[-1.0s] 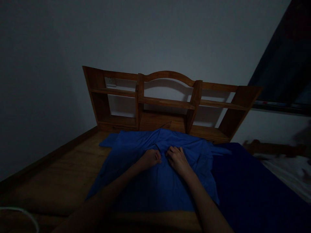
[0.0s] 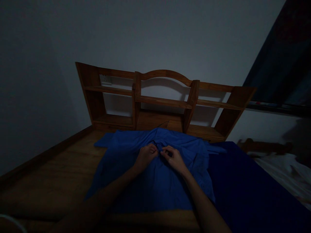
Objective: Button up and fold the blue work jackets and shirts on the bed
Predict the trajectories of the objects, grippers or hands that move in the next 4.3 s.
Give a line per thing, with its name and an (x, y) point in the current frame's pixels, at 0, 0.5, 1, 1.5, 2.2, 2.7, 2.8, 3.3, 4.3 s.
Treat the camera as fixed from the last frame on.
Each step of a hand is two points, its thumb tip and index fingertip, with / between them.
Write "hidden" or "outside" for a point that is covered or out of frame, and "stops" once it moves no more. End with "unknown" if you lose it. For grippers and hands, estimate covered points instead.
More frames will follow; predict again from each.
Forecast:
left hand: (157, 152)/(156, 152) (159, 153)/(159, 151) (161, 150)/(158, 152) (160, 152)/(157, 153) (159, 152)/(157, 150) (161, 154)/(160, 152) (162, 154)/(160, 153) (164, 161)/(159, 155) (161, 156)/(159, 154)
right hand: (162, 152)/(160, 151) (164, 150)/(163, 150) (164, 154)/(162, 152) (163, 152)/(162, 152) (162, 154)/(162, 153) (162, 152)/(162, 153) (163, 153)/(163, 153) (162, 156)/(163, 157) (163, 154)/(163, 155)

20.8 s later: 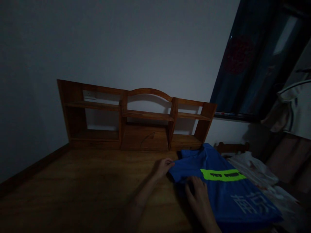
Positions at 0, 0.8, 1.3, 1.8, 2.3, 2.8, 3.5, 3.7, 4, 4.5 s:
right hand: (189, 185)/(187, 183) (181, 194)/(181, 195) stops

